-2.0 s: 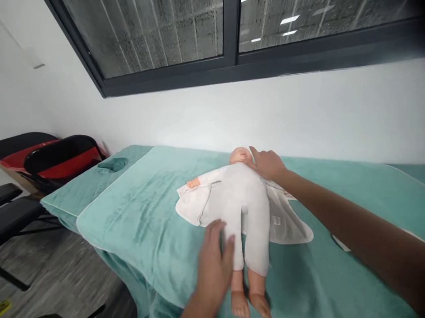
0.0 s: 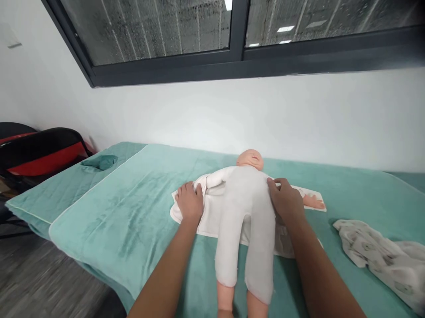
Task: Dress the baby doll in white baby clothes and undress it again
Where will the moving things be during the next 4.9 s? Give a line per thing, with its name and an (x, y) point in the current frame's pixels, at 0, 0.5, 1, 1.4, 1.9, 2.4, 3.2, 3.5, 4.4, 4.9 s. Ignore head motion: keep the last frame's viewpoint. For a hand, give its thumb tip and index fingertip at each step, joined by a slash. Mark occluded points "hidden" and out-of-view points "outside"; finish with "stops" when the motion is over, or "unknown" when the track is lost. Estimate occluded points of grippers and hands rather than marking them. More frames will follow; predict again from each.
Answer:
baby doll: (247, 199) (245, 197) (239, 194) (233, 205) (235, 207) stops
white patterned baby shirt: (216, 208) (216, 208) (215, 204) (261, 212) (237, 202) (226, 198) (228, 197) (228, 199) (253, 207) (262, 214)
left hand: (198, 186)/(194, 185) (197, 188)/(193, 185) (202, 178)/(204, 180) (224, 170)/(227, 172) (223, 182)/(230, 180) unknown
right hand: (271, 180)/(274, 184) (259, 180)/(272, 175) (258, 182)/(271, 172) (247, 189)/(257, 175) (244, 188)/(257, 177) (237, 180)/(238, 175) (238, 170)/(232, 165) (240, 174)/(235, 169) (301, 195)/(299, 196) (299, 178)/(290, 183)

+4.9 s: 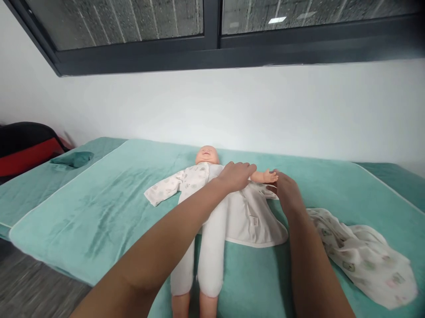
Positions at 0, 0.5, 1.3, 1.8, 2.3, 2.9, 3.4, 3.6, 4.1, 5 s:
baby doll: (209, 205) (202, 200) (203, 208) (203, 208) (203, 208) (203, 208) (203, 208) (203, 208) (200, 207) (196, 201)
white patterned baby shirt: (236, 208) (234, 204) (211, 195) (207, 198) (205, 196) (197, 197) (199, 198) (198, 198) (198, 194) (200, 181)
left hand: (245, 178)/(251, 177) (234, 178)/(238, 178) (230, 175)/(229, 163) (213, 175)/(212, 166) (198, 172)/(200, 170) (169, 202)/(172, 198) (142, 193)/(149, 188) (138, 196)/(145, 188) (185, 193)/(185, 182) (183, 190)/(188, 187)
right hand: (270, 172)/(263, 177) (266, 176)/(262, 181) (217, 201)/(212, 183) (220, 216)/(211, 200) (220, 224)/(225, 226) (223, 197)/(230, 210) (236, 190)/(239, 202) (236, 190)/(241, 204) (219, 192)/(226, 195) (307, 235)/(312, 218)

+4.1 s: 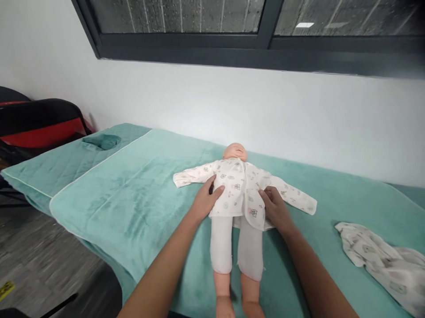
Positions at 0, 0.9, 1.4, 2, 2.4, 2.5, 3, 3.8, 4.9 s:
white patterned baby shirt: (242, 188) (246, 172) stops
white patterned baby pants: (385, 260) (385, 260) (327, 256) (224, 252) (206, 241) (199, 225) (166, 239) (190, 282) (197, 286)
left hand: (222, 186)/(218, 176) (220, 183)/(223, 181) (221, 218)/(223, 208) (210, 272)/(199, 223) (158, 223)/(163, 213) (146, 217)/(152, 205) (109, 230)/(137, 177) (197, 264)/(186, 253) (195, 258)/(211, 217)
right hand: (259, 190)/(262, 194) (351, 246)/(355, 230) (334, 255)/(313, 238) (247, 253)/(241, 227) (259, 213)/(252, 202) (262, 219)/(262, 201) (172, 288)/(161, 282) (211, 234)/(221, 236) (223, 249)/(208, 252)

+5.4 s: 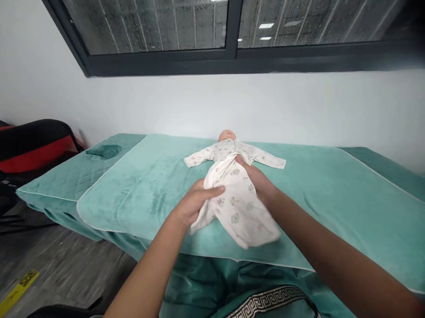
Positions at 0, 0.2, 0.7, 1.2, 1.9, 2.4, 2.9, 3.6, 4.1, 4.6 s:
white patterned baby pants: (234, 200) (226, 201) (245, 217) (250, 207) (243, 181) (237, 184) (234, 182) (235, 182) (235, 181) (233, 184)
left hand: (227, 190)/(229, 178) (227, 182)/(225, 173) (248, 201)/(246, 203) (258, 195)/(256, 190) (236, 166)/(241, 163) (237, 172)/(234, 173) (242, 160)/(235, 169) (237, 169)/(233, 173) (234, 161)/(233, 168) (232, 163)/(230, 167)
right hand: (235, 156)/(223, 163) (235, 186)/(224, 186) (256, 205)/(255, 208) (260, 191)/(260, 193) (257, 173)/(256, 173) (255, 173)/(249, 168) (238, 166)/(240, 167) (237, 165)/(230, 165) (235, 168)/(227, 166) (232, 176)/(225, 175)

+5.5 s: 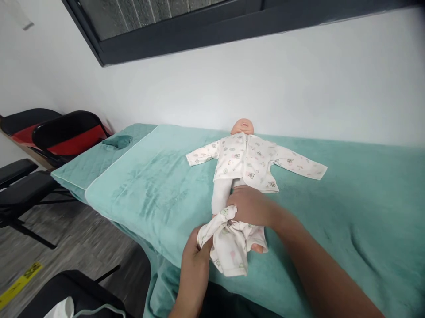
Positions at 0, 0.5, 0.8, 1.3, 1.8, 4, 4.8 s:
white patterned baby shirt: (246, 159) (246, 159) (246, 159) (246, 159) (246, 159) (262, 161) (262, 150)
white patterned baby pants: (231, 238) (227, 227) (227, 222) (230, 218) (234, 229) (234, 212) (234, 215)
left hand: (217, 233)/(216, 226) (215, 214)/(213, 209) (214, 203)/(214, 201) (217, 206)/(220, 197) (213, 222)/(213, 212) (191, 165)/(190, 165) (216, 191)/(214, 190)
right hand: (231, 213)/(242, 218) (229, 208)/(237, 210) (227, 201)/(233, 203) (229, 194)/(230, 197) (230, 208)/(227, 203) (317, 166)/(323, 168) (258, 200)/(261, 197)

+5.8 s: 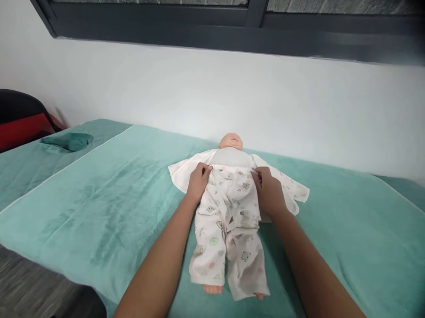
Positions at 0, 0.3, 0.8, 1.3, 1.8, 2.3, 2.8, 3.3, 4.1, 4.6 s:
white patterned baby pants: (228, 221) (228, 215) (226, 220) (239, 223) (234, 221) (233, 219) (233, 218) (232, 215) stops
left hand: (211, 168)/(209, 174) (209, 158)/(207, 163) (212, 172)/(211, 176) (216, 172)/(214, 174) (214, 169)/(212, 169) (212, 164)/(213, 162) (209, 155)/(208, 159) (216, 153)/(216, 157) (215, 148)/(214, 151) (213, 150)/(217, 150)
right hand: (253, 174)/(252, 175) (248, 166)/(252, 171) (252, 183)/(251, 187) (252, 177)/(253, 177) (247, 177)/(249, 173) (254, 174)/(252, 164) (250, 162)/(250, 165) (245, 157)/(240, 156) (243, 152)/(245, 155) (244, 154)/(241, 154)

